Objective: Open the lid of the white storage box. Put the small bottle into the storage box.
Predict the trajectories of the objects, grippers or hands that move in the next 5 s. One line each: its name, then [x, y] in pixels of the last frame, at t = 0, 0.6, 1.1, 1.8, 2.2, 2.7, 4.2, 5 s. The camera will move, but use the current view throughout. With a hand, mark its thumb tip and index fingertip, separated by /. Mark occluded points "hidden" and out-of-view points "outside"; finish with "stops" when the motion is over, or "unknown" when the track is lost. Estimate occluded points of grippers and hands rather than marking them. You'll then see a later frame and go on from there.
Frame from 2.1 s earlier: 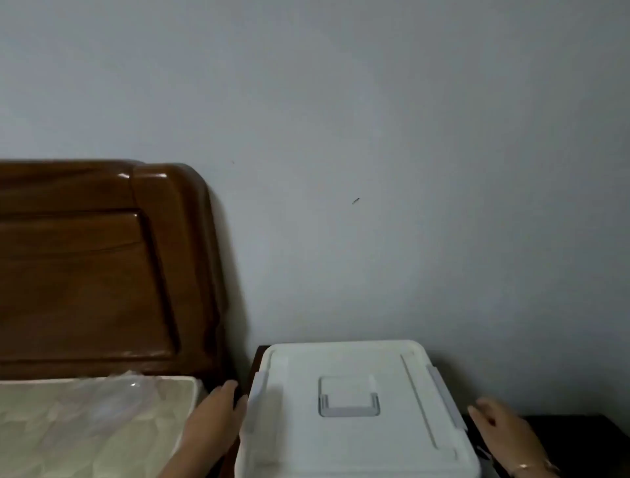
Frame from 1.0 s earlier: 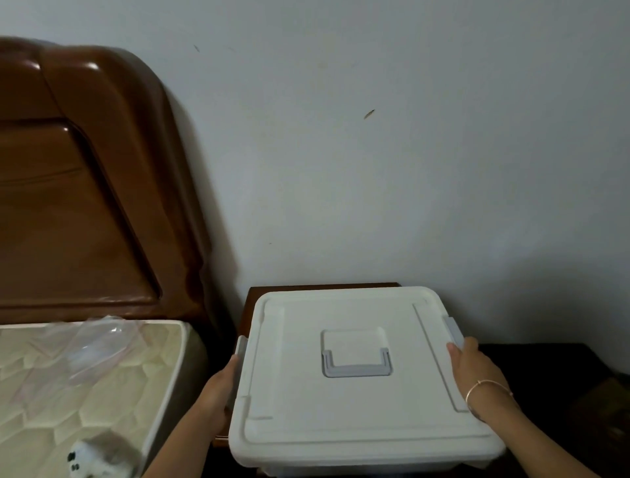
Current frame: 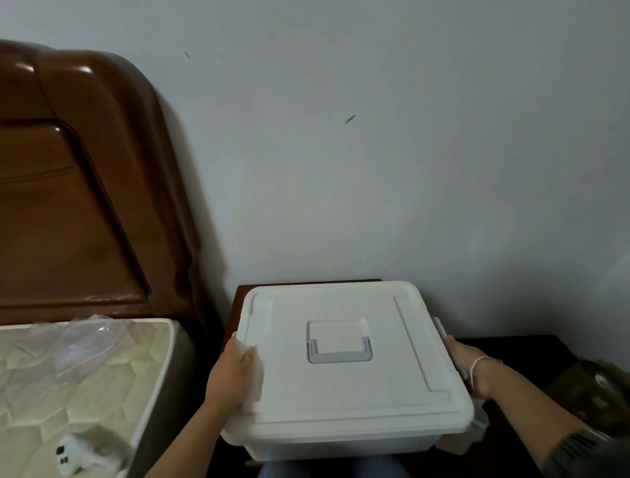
white box lid with handle: [342, 355] [342, 358] [353, 234] [348, 235] [342, 244] stops
pink nail polish with white cap: hidden hidden hidden [259, 300] [259, 300] [259, 300] [257, 303] [229, 261]
silver nail polish with black cap: hidden hidden hidden [273, 297] [273, 297] [273, 297] [265, 316] [272, 264]
left hand: [250, 346]/[240, 338] [249, 337]/[248, 335] [252, 227]/[262, 222] [286, 238]/[290, 230] [284, 247]/[285, 239] [285, 251]/[271, 238] [260, 303]/[255, 302] [232, 262]/[236, 263]
right hand: [444, 333]/[440, 359] [432, 319]/[417, 340] [459, 235]/[450, 231] [410, 250]/[408, 233] [398, 260]/[398, 244] [393, 260]/[399, 242] [270, 307]/[264, 303] [279, 262]/[276, 261]

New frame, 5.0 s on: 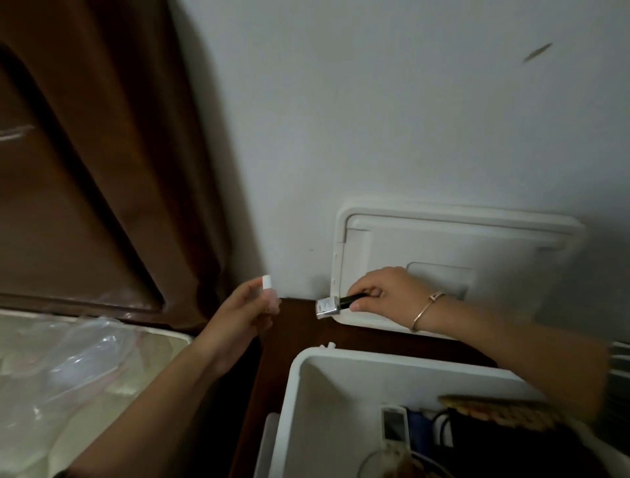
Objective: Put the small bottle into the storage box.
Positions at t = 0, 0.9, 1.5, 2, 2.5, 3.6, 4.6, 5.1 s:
white storage box: [428, 429] [428, 429] [428, 429] [428, 429] [428, 429] [428, 429] [406, 448] [448, 434]
pink nail polish with white cap: [268, 295] outside [351, 466] hidden hidden [328, 408] stops
silver nail polish with black cap: [336, 305] outside outside outside [443, 468] [331, 397] [375, 383] [375, 383]
left hand: [272, 292]/[278, 292] outside [350, 453]/[350, 469] [328, 402]/[329, 397] [327, 413]/[332, 389] [286, 420]/[295, 417] outside/[274, 448] [339, 473]/[330, 414]
right hand: [348, 304]/[342, 299] [428, 447]/outside [441, 466]/outside [457, 462]/[460, 470] [451, 466]/[454, 462] [326, 398]/[326, 390] outside outside

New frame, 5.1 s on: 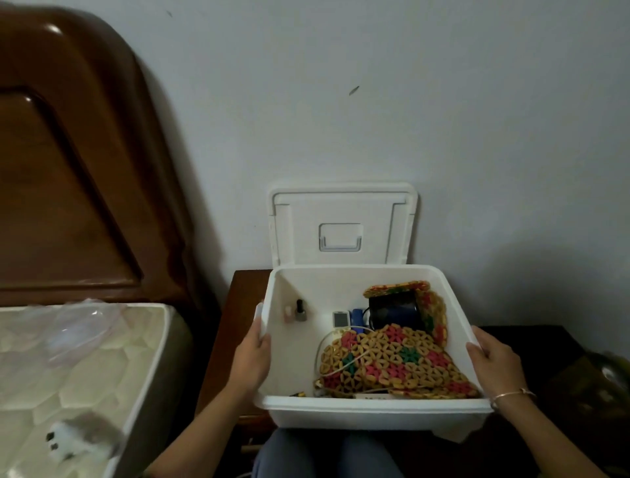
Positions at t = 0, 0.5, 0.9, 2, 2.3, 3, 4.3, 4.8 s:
white storage box: [366, 347] [372, 330] [366, 329] stops
mauve nail polish with white cap: hidden hidden [230, 303] [255, 296] [243, 302] [166, 341] [306, 300] [295, 310]
clear nail polish with white cap: hidden hidden [239, 302] [261, 309] [265, 310] [200, 340] [369, 291] [367, 295]
left hand: [269, 330]/[263, 305] [275, 309]/[283, 302] [190, 340]/[193, 325] [255, 306]/[266, 290] [248, 313]/[253, 303] [169, 346]/[183, 335] [315, 307]/[313, 304] [301, 297]/[301, 305]
right hand: [471, 347]/[466, 330] [464, 323]/[464, 313] [269, 354]/[260, 340] unknown

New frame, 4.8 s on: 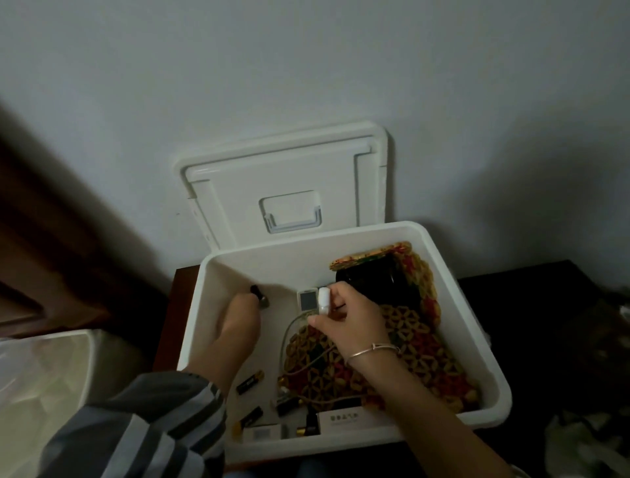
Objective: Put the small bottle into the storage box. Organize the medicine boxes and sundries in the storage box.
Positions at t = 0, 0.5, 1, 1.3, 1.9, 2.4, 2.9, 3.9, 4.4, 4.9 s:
white storage box: [330, 340] [330, 340] [330, 340] [339, 351] [325, 372] [328, 375] [328, 373] [304, 374] [291, 371] [275, 380]
clear nail polish with white cap: [324, 304] [325, 306] [312, 324] [281, 355] [224, 346] [227, 348] [225, 350] [196, 368] stops
woven floral mat: [389, 350] [389, 350] [389, 350] [389, 350] [389, 350] [389, 350] [389, 350] [389, 350] [389, 350] [342, 385]
left hand: [252, 300]/[256, 308] [252, 298]/[254, 289] [211, 335]/[211, 311] [184, 367]/[186, 331] [161, 388]/[147, 344] [163, 390]/[144, 345] [163, 394]/[145, 346] [162, 391]/[159, 362] [166, 391]/[150, 361] [311, 401]/[301, 385]
right hand: [308, 315]/[322, 300] [309, 316]/[324, 303] [302, 331]/[312, 325] [278, 360]/[282, 352] [222, 345]/[229, 343] [224, 347]/[234, 338] [227, 345]/[231, 343] [408, 339]/[417, 310] [398, 365]/[404, 318] [403, 365]/[410, 314]

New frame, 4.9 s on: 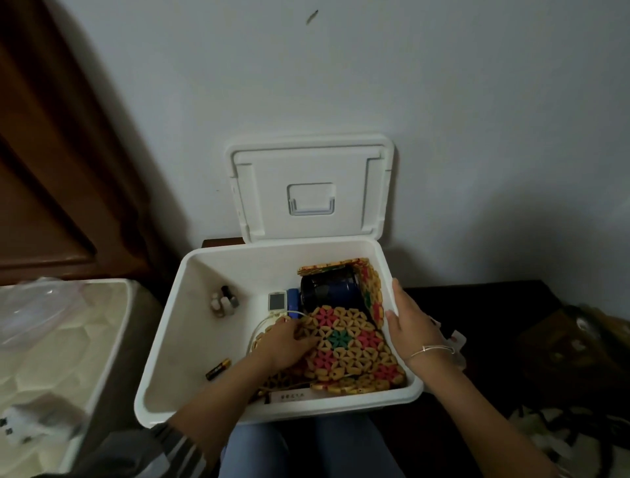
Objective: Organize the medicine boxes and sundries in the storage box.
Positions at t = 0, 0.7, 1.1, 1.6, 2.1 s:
woven floral mat: [337, 340] [335, 338] [334, 338] [320, 338] [315, 340]
white cable: [276, 320] [280, 340] [281, 329] [306, 346] [301, 344]
left hand: [316, 335]/[307, 328] [304, 316]/[283, 319] [325, 344]/[298, 326] [300, 325]/[294, 320] [298, 387]/[296, 402]

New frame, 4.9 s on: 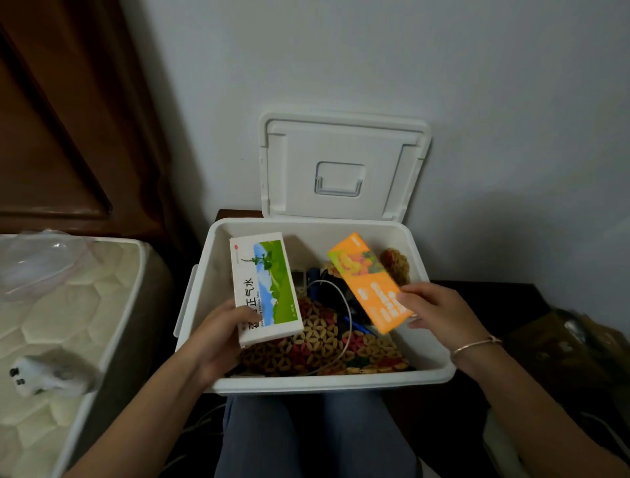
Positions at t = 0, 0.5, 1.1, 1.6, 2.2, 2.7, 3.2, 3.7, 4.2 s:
white and green medicine box: [266, 288] [289, 269] [271, 275] [271, 278] [267, 283] [268, 305] [272, 307] [274, 305] [277, 306]
orange medicine box: [371, 283] [296, 287] [278, 287] [279, 291] [281, 297] [287, 314] [293, 319] [296, 319] [300, 318]
woven floral mat: [369, 355] [369, 355] [369, 355] [369, 355] [369, 355] [345, 357] [351, 363] [330, 365] hidden
white cable: [330, 323] [330, 323] [330, 323] [330, 323] [330, 323] [336, 323] [335, 324] [351, 328] [358, 326]
blue pen: [359, 327] [359, 327] [359, 327] [359, 327] [359, 327] [351, 316] [388, 351] [398, 341] hidden
left hand: [264, 319]/[274, 300] [296, 290]/[298, 288] [282, 289]/[283, 288] [283, 292]/[282, 292] [287, 298]/[282, 298] [293, 312]/[287, 320] [297, 317]/[291, 325] [300, 316]/[291, 321] [303, 316]/[294, 317]
right hand: [395, 293]/[392, 291] [338, 300]/[341, 317] [361, 334]/[369, 340] [367, 282]/[384, 304] [350, 331]/[349, 329] [360, 319]/[346, 323] [342, 319]/[348, 326] [364, 318]/[360, 308] [371, 316]/[365, 299]

